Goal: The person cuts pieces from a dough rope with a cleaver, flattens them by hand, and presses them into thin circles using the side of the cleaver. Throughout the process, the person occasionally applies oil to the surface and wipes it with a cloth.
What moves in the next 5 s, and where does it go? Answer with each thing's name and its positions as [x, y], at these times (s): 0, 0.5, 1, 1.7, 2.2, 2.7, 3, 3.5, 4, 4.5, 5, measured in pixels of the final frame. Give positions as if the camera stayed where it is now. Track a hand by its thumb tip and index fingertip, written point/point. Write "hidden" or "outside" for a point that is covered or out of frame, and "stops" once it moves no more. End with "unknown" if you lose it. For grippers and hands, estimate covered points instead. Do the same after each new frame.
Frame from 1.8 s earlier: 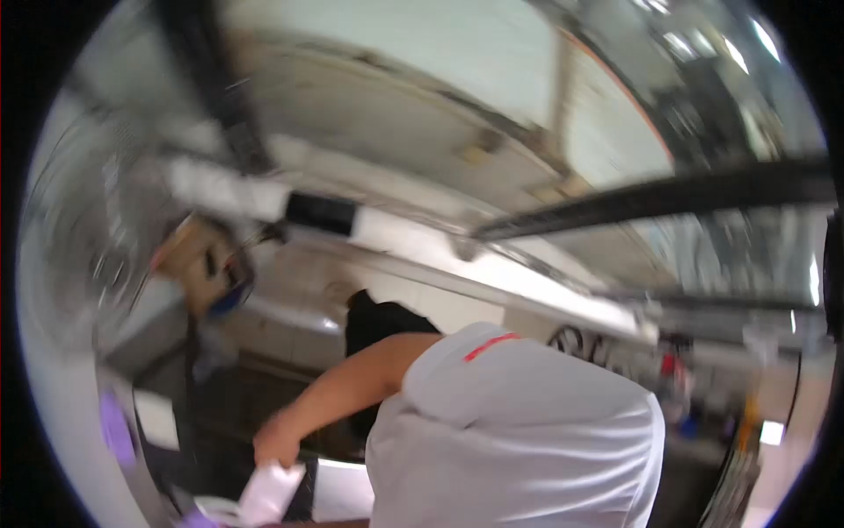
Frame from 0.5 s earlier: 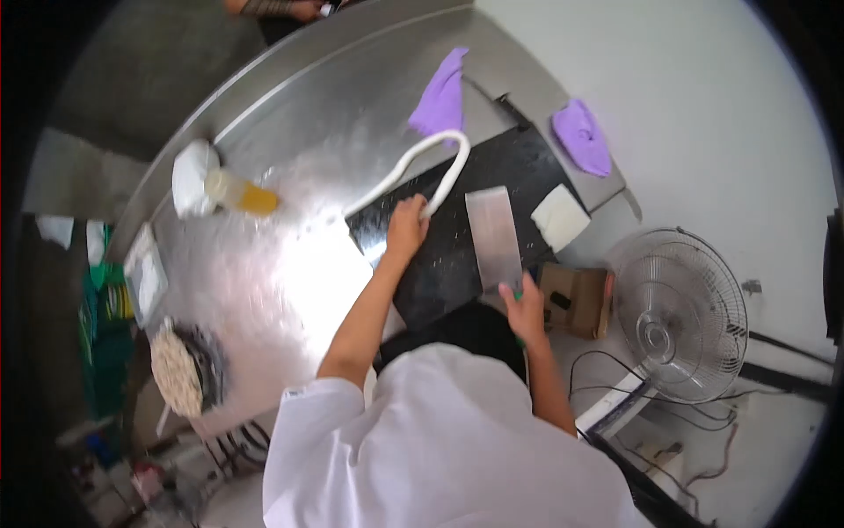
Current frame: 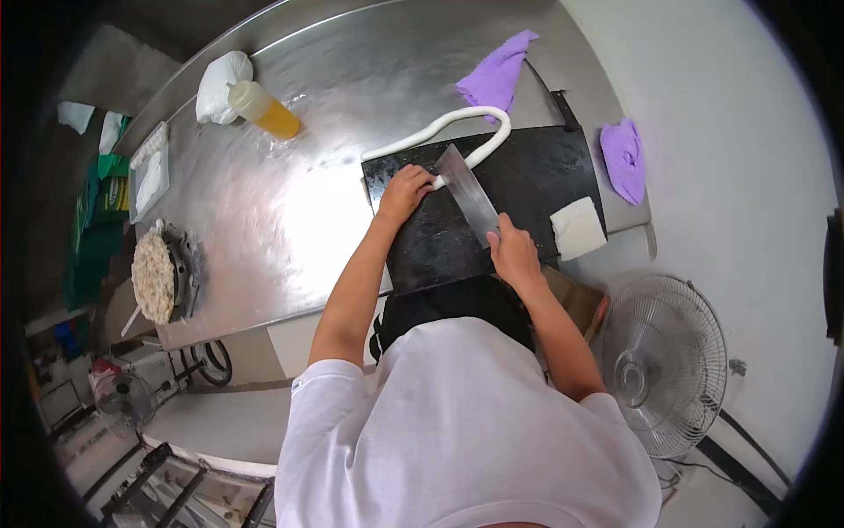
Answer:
steel cleaver with green handle: [470, 197] [476, 200] [530, 320] [570, 248] [578, 241] [522, 327] [452, 287] [485, 254] [479, 256] [470, 266] [470, 275]
long white dough rope: [464, 112] [487, 110] stops
small white dough piece: [438, 182] [431, 189] [458, 262] hidden hidden hidden hidden [466, 264] stops
left hand: [431, 184]/[433, 175] [434, 191]/[431, 182] [458, 257]/[474, 237] [501, 273]/[510, 223] [507, 278]/[508, 236] [510, 254]/[513, 214] [494, 248]/[499, 204] [494, 265]/[534, 228] [490, 270]/[534, 240] [484, 281]/[532, 256] [489, 289]/[530, 256]
right hand: [489, 230]/[500, 224] [487, 238]/[501, 231] [502, 344]/[507, 348] [567, 262]/[563, 270] [569, 257]/[565, 269] [506, 338]/[496, 351] [449, 303]/[462, 303] [461, 283]/[492, 276] [455, 281]/[486, 279] [450, 287]/[481, 285] [458, 303]/[488, 293]

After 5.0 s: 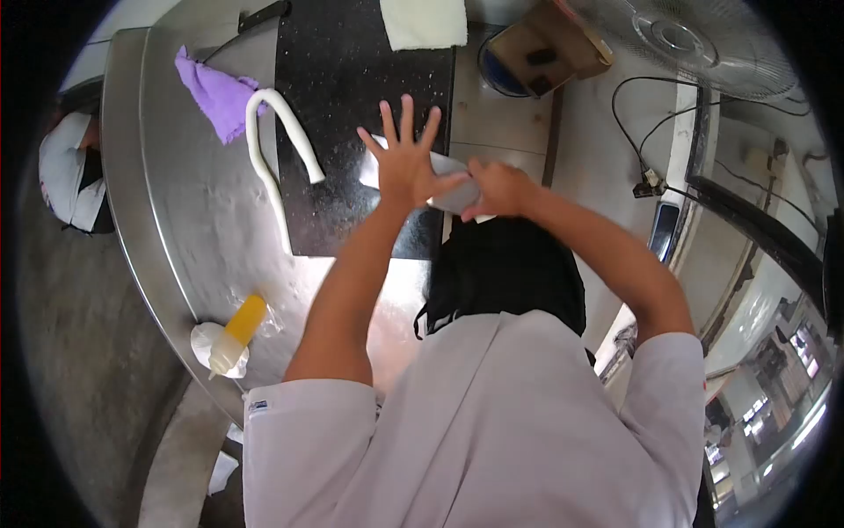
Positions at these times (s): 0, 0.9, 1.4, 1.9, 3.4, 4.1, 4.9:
steel cleaver with green handle: [438, 180] [438, 152] [435, 139] [440, 123] [428, 60] [491, 131] [438, 173]
small white dough piece: [418, 186] [418, 186] [418, 186] [418, 186] [418, 186] [411, 187] [361, 58]
left hand: [464, 161]/[436, 96] [459, 138]/[422, 77] [459, 126]/[416, 67] [462, 110]/[418, 53] [422, 113]/[429, 73] [416, 154]/[424, 151] [351, 69]/[347, 45]
right hand: [467, 204]/[472, 159] [469, 184]/[469, 137] [473, 169]/[467, 121] [472, 156]/[461, 106] [445, 102]/[459, 89] [516, 184]/[525, 164] [483, 198]/[480, 179]

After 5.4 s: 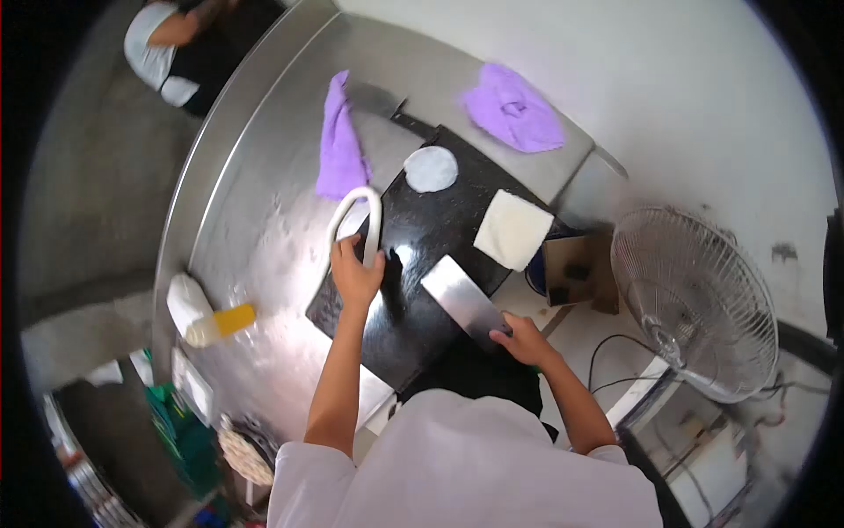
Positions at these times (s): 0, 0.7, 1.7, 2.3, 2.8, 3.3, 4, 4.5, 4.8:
steel cleaver with green handle: [464, 302] [386, 280] [502, 318] [546, 244] [525, 238] [517, 316] [436, 342] [436, 336] [434, 323]
small white dough piece: hidden [364, 282] [415, 337] hidden hidden [417, 336] stops
left hand: [377, 248]/[361, 233] [356, 290]/[352, 283] [407, 336]/[410, 324] [452, 313]/[435, 275] [455, 329]/[443, 293] [438, 266]/[422, 239] [450, 328]/[450, 282] [451, 333]/[467, 287] [452, 321]/[473, 274]
right hand: [491, 330]/[494, 318] [420, 304]/[429, 290] [490, 351]/[498, 346] [540, 275]/[536, 278] [528, 258]/[537, 273] [511, 337]/[512, 354] [439, 367]/[463, 345] [432, 365]/[461, 343] [429, 352]/[460, 327]

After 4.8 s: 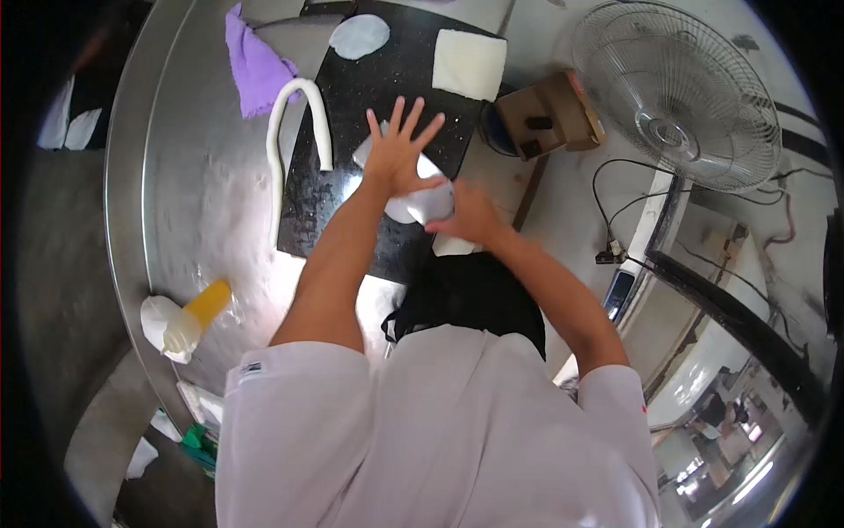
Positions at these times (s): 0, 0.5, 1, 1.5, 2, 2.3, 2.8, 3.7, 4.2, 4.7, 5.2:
steel cleaver with green handle: [422, 185] [426, 192] [433, 200] [444, 194] [445, 182] [445, 167] [447, 178] [438, 157] [441, 203] [489, 207] [412, 246]
left hand: [441, 175]/[445, 111] [444, 189]/[459, 127] [455, 191]/[465, 131] [459, 182]/[459, 122] [464, 170]/[457, 110] [461, 156]/[451, 94] [465, 166]/[455, 105] [450, 150]/[467, 92] [410, 189]/[442, 185] [403, 186]/[419, 185] [386, 190]/[408, 179]
right hand: [429, 222]/[452, 182] [428, 233]/[452, 197] [444, 235]/[464, 196] [459, 229]/[471, 188] [467, 215]/[474, 174] [474, 203]/[473, 156] [471, 213]/[471, 164] [446, 196]/[463, 157] [449, 241]/[461, 219] [505, 254]/[519, 233] [441, 273]/[450, 246]

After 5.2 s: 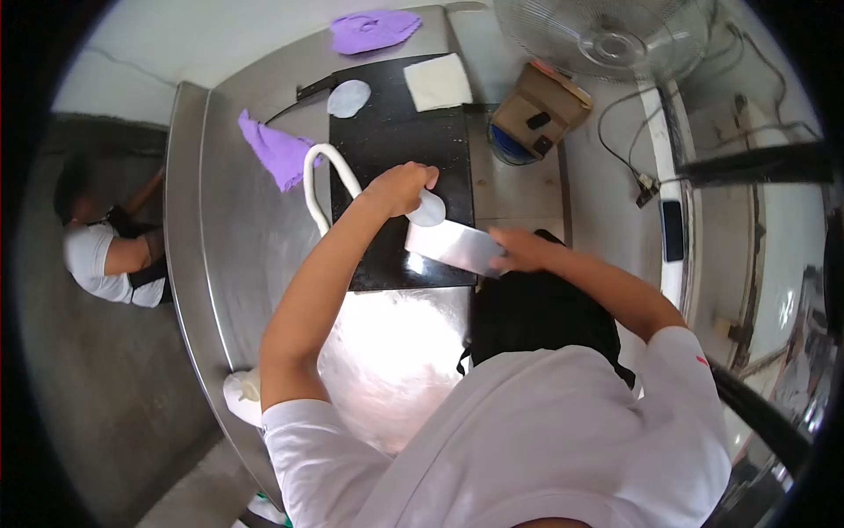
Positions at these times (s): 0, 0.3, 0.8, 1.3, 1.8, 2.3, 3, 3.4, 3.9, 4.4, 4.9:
steel cleaver with green handle: [456, 246] [468, 232] [457, 176] [396, 141] [368, 175] [467, 160] [468, 54] [440, 82] [443, 81] [542, 146] [460, 218]
long white dough rope: [309, 173] [309, 173] [309, 173] [306, 187] [307, 198] [307, 180] stops
small white dough piece: [427, 209] [402, 174] [342, 109] stops
small white dough piece: hidden hidden hidden hidden [363, 207] [445, 215] stops
left hand: [411, 197]/[425, 181] [394, 171]/[396, 136] [334, 113]/[300, 111] [364, 210]/[351, 197] [354, 202]/[345, 199] [434, 213]/[430, 207] [447, 156]/[419, 152] [469, 170]/[422, 156] [468, 166]/[428, 158] [440, 156]/[396, 146] [467, 203]/[424, 173]
right hand: [491, 260]/[491, 234] [505, 246]/[503, 226] [497, 174]/[491, 164] [442, 129]/[435, 120] [409, 152]/[402, 147] [498, 186]/[496, 170] [492, 81]/[494, 81] [456, 87]/[470, 90] [458, 88]/[474, 88] [550, 164]/[569, 183] [486, 233]/[492, 207]

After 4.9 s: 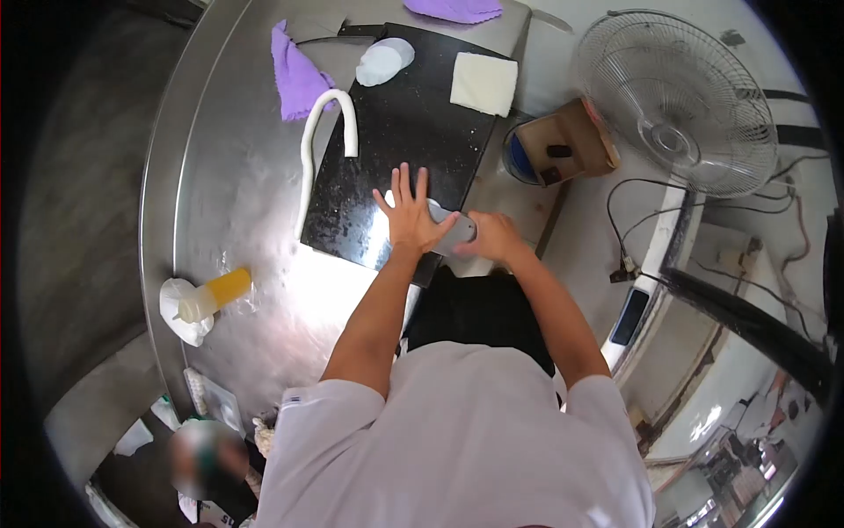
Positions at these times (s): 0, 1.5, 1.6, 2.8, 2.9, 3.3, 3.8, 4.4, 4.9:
steel cleaver with green handle: [442, 224] [446, 181] [452, 218] [459, 165] [457, 179] [459, 169] [468, 184] [456, 157] [460, 154]
left hand: [455, 213]/[428, 166] [466, 184]/[476, 130] [468, 210]/[481, 157] [479, 160]/[464, 104] [477, 167]/[463, 111] [476, 158]/[460, 105] [486, 174]/[478, 118] [475, 159]/[489, 107] [476, 157]/[492, 108]
right hand: [459, 249]/[476, 227] [451, 233]/[475, 200] [455, 246]/[478, 213] [484, 199]/[488, 158] [485, 209]/[484, 166] [489, 197]/[486, 157] [489, 215]/[492, 175] [466, 199]/[485, 166] [471, 190]/[487, 159]

